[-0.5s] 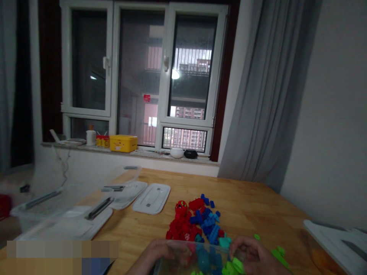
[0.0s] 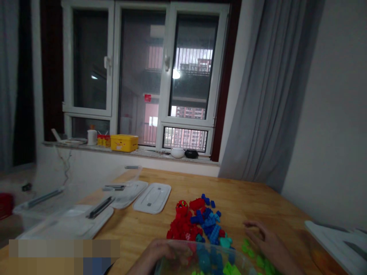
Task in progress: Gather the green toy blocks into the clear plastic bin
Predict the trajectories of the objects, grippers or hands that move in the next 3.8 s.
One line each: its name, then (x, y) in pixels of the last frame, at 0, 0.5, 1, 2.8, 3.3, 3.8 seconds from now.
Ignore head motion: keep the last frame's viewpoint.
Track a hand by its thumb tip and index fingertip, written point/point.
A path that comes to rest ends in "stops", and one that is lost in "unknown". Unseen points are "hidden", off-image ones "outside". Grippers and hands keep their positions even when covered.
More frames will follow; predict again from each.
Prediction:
handful of green toy blocks: hidden (264, 250) (266, 249) (235, 262) (230, 269) (230, 269)
right hand: (247, 230)/(244, 227) (261, 241)/(261, 243) (257, 247)/(259, 249) (237, 254)/(229, 250) (237, 260)/(226, 242) (260, 238)/(257, 236)

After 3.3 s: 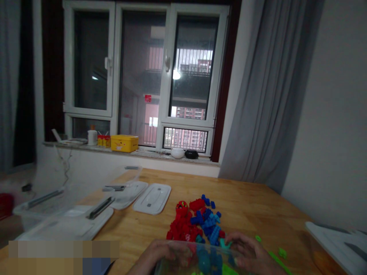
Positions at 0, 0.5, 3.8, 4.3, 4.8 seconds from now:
right hand: (238, 261)/(226, 243) (260, 239)/(258, 237) (241, 235)/(234, 230) (268, 241)/(266, 239) (275, 247)/(269, 242)

